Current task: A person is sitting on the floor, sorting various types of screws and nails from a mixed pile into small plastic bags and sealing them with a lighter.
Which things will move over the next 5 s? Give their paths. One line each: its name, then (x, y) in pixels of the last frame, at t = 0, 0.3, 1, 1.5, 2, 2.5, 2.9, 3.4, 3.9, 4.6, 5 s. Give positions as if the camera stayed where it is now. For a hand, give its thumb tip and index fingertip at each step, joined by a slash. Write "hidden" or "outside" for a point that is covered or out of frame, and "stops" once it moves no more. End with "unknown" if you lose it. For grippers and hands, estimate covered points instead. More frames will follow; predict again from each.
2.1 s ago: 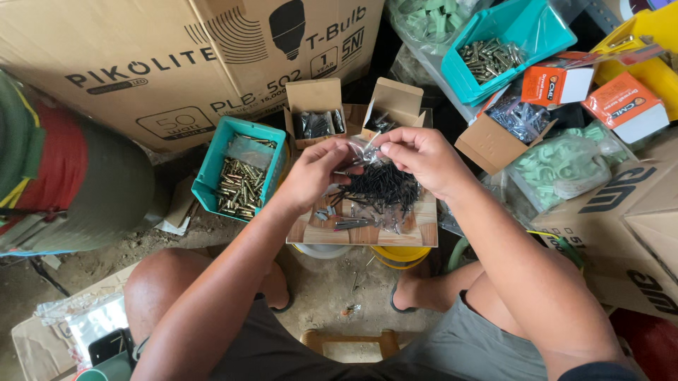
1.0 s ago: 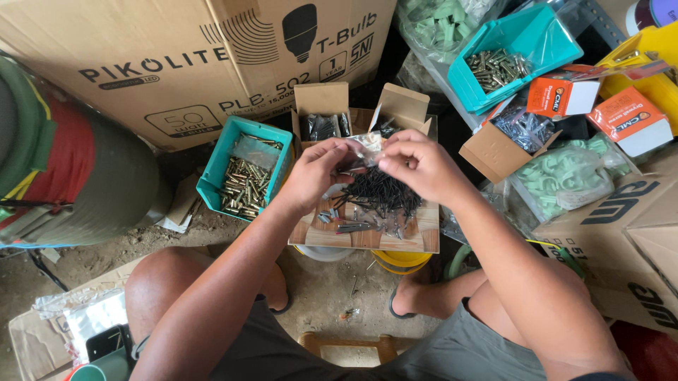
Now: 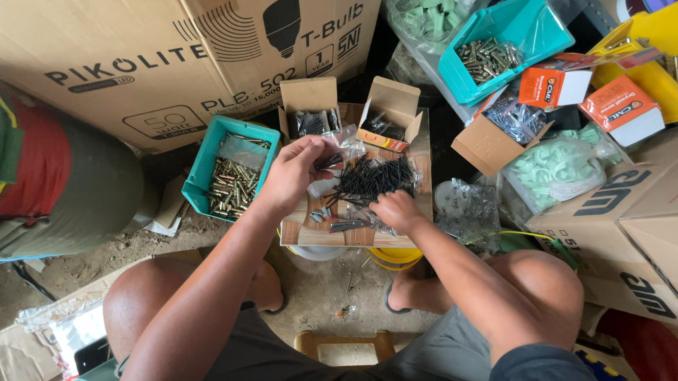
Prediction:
small clear plastic bag of black screws: (337, 149) (337, 146) (344, 156) (343, 157) (344, 161) (347, 159) (346, 161) (345, 160) (343, 159) stops
black screw: hidden hidden (374, 144) (366, 153) (353, 156) hidden hidden hidden hidden hidden hidden
left hand: (320, 145)/(333, 146) (319, 142)/(332, 141) (328, 146)/(342, 148) (332, 149)/(345, 152) (335, 152)/(348, 155) (334, 151)/(349, 151) (335, 152)/(348, 153) (333, 151)/(346, 152) (329, 149)/(340, 150) stops
right hand: (378, 208)/(378, 210) (372, 183)/(370, 181) (385, 139)/(387, 131) (374, 146)/(377, 138) (364, 158)/(357, 151) (368, 170)/(364, 158) (364, 172)/(361, 163) (365, 170)/(363, 159) (383, 140)/(377, 142) (387, 196)/(387, 197) (381, 194)/(383, 192)

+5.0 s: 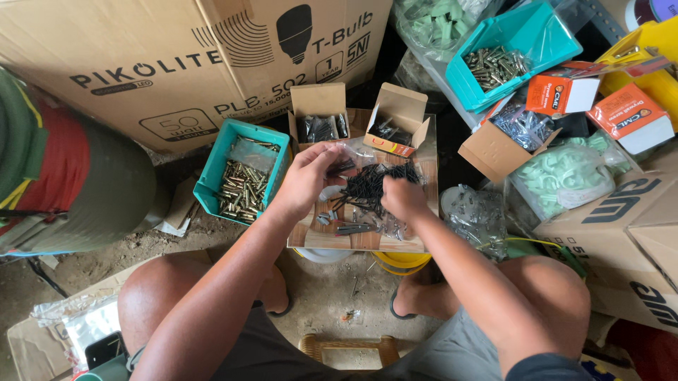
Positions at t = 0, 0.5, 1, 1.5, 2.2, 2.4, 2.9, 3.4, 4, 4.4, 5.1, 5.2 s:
black screw: hidden (391, 136) (364, 158) hidden hidden hidden hidden hidden hidden hidden hidden hidden
black screw: hidden hidden hidden hidden hidden hidden hidden hidden hidden (382, 156) (359, 163) (359, 163)
right hand: (388, 198)/(390, 196) (405, 140)/(406, 134) (376, 163)/(372, 156) (379, 160)/(370, 154) (384, 156)/(382, 157) (389, 156)/(387, 160) (382, 213)/(376, 205) (383, 210)/(382, 206) (387, 156)/(388, 151) (397, 155)/(396, 149) (375, 168)/(365, 159) (381, 169)/(368, 162)

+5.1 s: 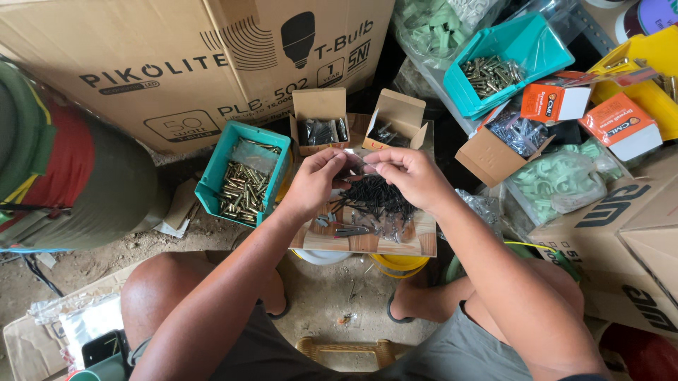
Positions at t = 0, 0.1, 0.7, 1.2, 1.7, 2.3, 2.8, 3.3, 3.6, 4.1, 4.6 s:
small clear plastic bag of black screws: (353, 165) (352, 165) (354, 166) (355, 163) (354, 165) (351, 197) (349, 168) (350, 167) (347, 163) (347, 153) (362, 156)
black screw: hidden hidden hidden hidden hidden hidden hidden hidden hidden (392, 157) (405, 137)
left hand: (343, 157)/(357, 159) (342, 157)/(356, 159) (348, 159)/(359, 163) (342, 156)/(356, 159) (338, 155)/(351, 158) (338, 177)/(352, 187) (333, 160)/(343, 163) (334, 159)/(345, 160) (330, 155)/(340, 157) (330, 150)/(341, 147) (346, 150)/(356, 148)
right hand: (375, 169)/(365, 160) (381, 170)/(368, 163) (365, 175)/(368, 162) (368, 172)/(366, 150) (376, 166)/(372, 158) (395, 163)/(395, 159) (397, 201)/(400, 194) (391, 194)/(396, 195) (397, 187)/(400, 194) (395, 159)/(389, 155) (401, 145)/(402, 129)

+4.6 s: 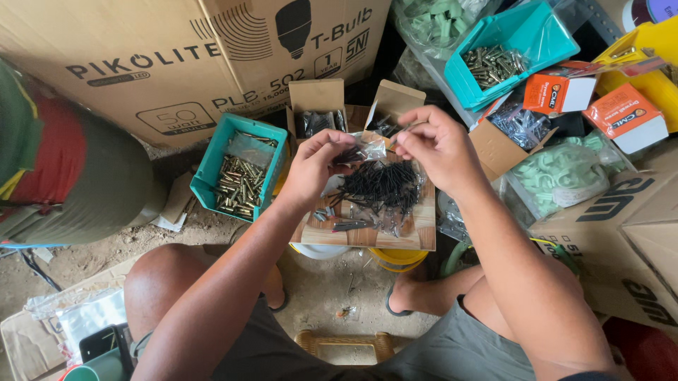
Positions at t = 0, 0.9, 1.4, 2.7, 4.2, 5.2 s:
small clear plastic bag of black screws: (359, 149) (359, 157) (356, 154) (333, 151) (348, 161) (347, 157)
black screw: (404, 129) (367, 155) hidden hidden hidden hidden
left hand: (343, 143)/(353, 142) (348, 149)/(360, 148) (345, 146)/(356, 144) (317, 147)/(327, 144) (336, 154)/(346, 156) (331, 149)/(342, 149)
right hand: (399, 138)/(401, 122) (380, 158)/(376, 151) (375, 164)/(372, 154) (388, 185)/(379, 176) (366, 163)/(362, 158) (365, 171)/(359, 154)

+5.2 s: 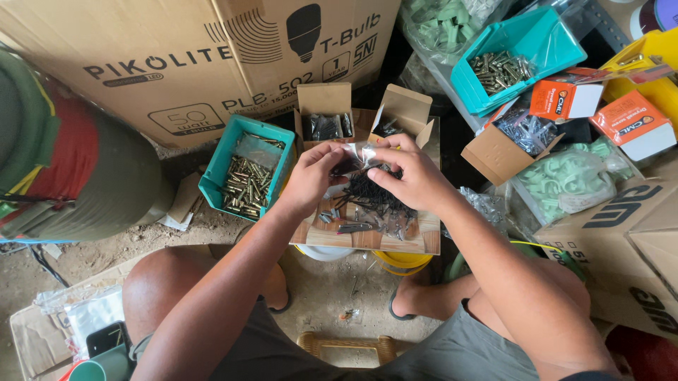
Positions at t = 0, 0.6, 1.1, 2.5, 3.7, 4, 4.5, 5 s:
black screw: hidden hidden hidden (381, 150) (368, 159) hidden hidden hidden
right hand: (372, 173)/(367, 156) (388, 155)/(387, 152) (425, 199)/(429, 203) (393, 153)/(395, 144) (375, 163)/(375, 157) (374, 166)/(365, 159) (369, 176)/(369, 166) (384, 157)/(382, 154)

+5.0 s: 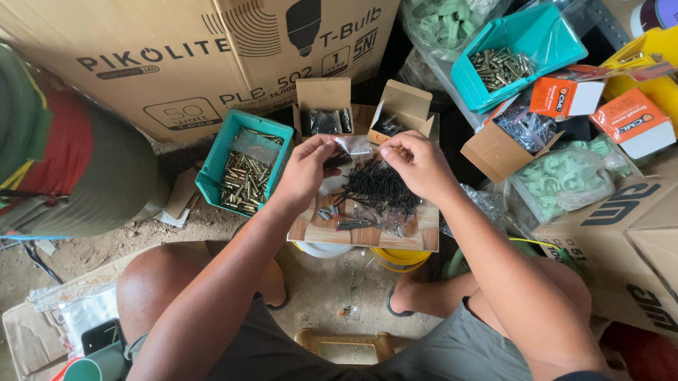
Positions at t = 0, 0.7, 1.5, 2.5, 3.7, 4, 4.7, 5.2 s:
small clear plastic bag of black screws: (347, 150) (341, 148) (346, 149) (350, 155) (343, 165) (344, 169) (344, 179) (341, 180)
right hand: (384, 152)/(382, 149) (404, 191)/(403, 193) (398, 197)/(401, 197) (389, 155)/(385, 151) (359, 178)/(359, 163) (349, 192)/(352, 173) (381, 151)/(386, 138) (401, 191)/(405, 178)

